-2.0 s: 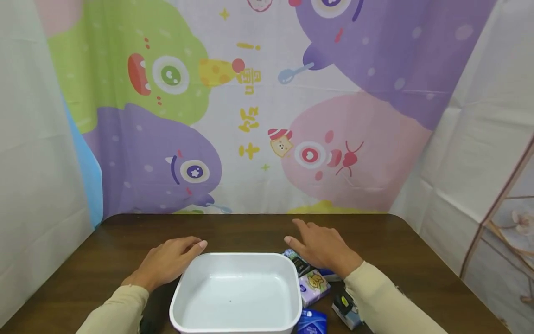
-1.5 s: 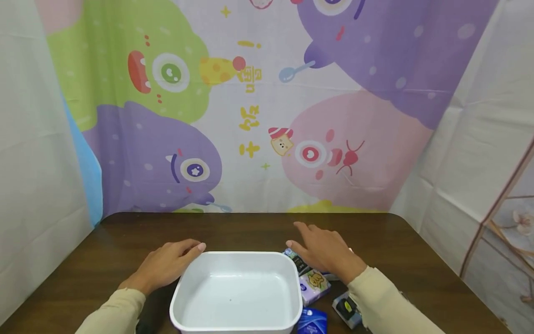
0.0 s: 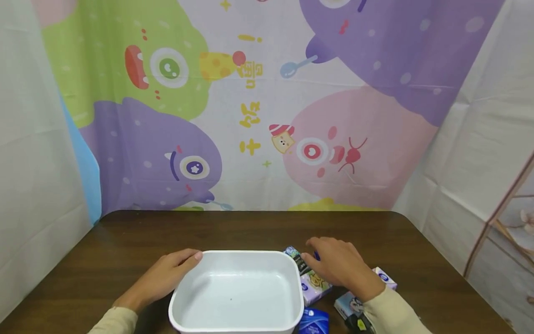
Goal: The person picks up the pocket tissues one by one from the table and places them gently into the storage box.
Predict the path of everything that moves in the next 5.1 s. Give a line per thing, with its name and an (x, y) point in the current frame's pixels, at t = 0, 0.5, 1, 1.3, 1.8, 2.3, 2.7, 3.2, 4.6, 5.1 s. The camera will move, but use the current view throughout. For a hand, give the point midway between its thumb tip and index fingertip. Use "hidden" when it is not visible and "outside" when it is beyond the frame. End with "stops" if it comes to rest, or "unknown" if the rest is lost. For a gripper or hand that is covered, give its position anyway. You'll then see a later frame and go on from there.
left hand: (204, 250) (206, 251) (205, 253) (204, 256) (203, 258) (202, 259) stops
right hand: (299, 247) (300, 251) (301, 252) (301, 253) (302, 254) (302, 255) (302, 257) (303, 254) (323, 246) (325, 249)

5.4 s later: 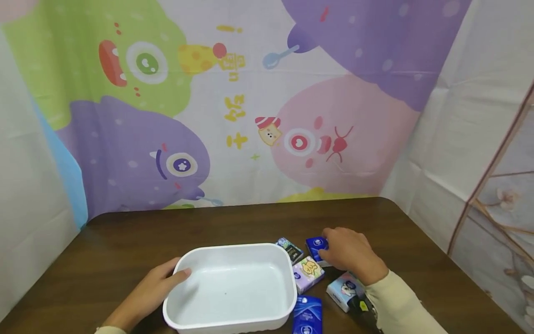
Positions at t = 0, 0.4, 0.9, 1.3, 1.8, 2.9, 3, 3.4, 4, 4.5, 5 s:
right hand: (316, 241) (317, 242) (321, 240) (324, 240) (325, 240) (328, 241) (328, 242) (329, 242) (327, 243) (328, 242) (327, 238)

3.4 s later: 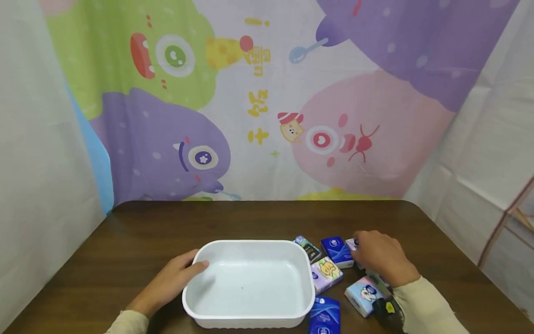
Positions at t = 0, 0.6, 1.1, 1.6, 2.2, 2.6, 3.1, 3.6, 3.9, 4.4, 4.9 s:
right hand: (348, 244) (346, 245) (347, 244) (346, 240) (349, 238) (348, 232) (347, 232) (344, 231) stops

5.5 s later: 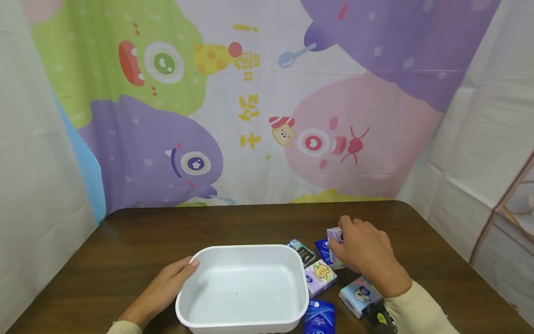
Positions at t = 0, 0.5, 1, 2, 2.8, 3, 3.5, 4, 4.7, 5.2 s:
lavender cartoon tissue pack: (336, 244) (329, 245) (321, 243) (306, 236) (307, 229) (306, 229) (296, 234) (288, 235) (276, 242) (269, 250)
right hand: (331, 231) (325, 231) (317, 231) (304, 226) (304, 221) (303, 221) (294, 225) (285, 227) (274, 231) (267, 239)

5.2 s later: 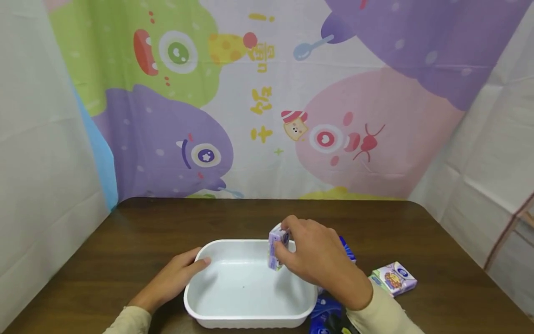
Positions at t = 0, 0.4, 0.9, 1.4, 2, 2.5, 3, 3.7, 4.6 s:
lavender cartoon tissue pack: (279, 246) (273, 252) (258, 273) (244, 292) (237, 299) (232, 299) (237, 300) stops
right hand: (276, 235) (271, 239) (256, 259) (243, 280) (237, 293) (235, 293) (251, 287) (290, 275) (315, 284)

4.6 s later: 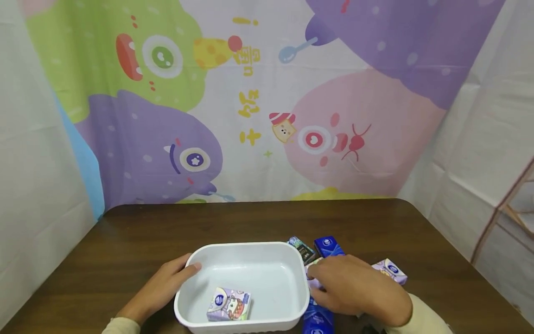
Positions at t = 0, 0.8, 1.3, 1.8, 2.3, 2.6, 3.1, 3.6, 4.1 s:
dark blue tissue pack: (318, 320) (318, 320) (318, 320) (319, 320) (321, 320) (327, 319) (329, 319) stops
right hand: (307, 285) (306, 300) (311, 304) (312, 297) (309, 297) (312, 295) (309, 300) stops

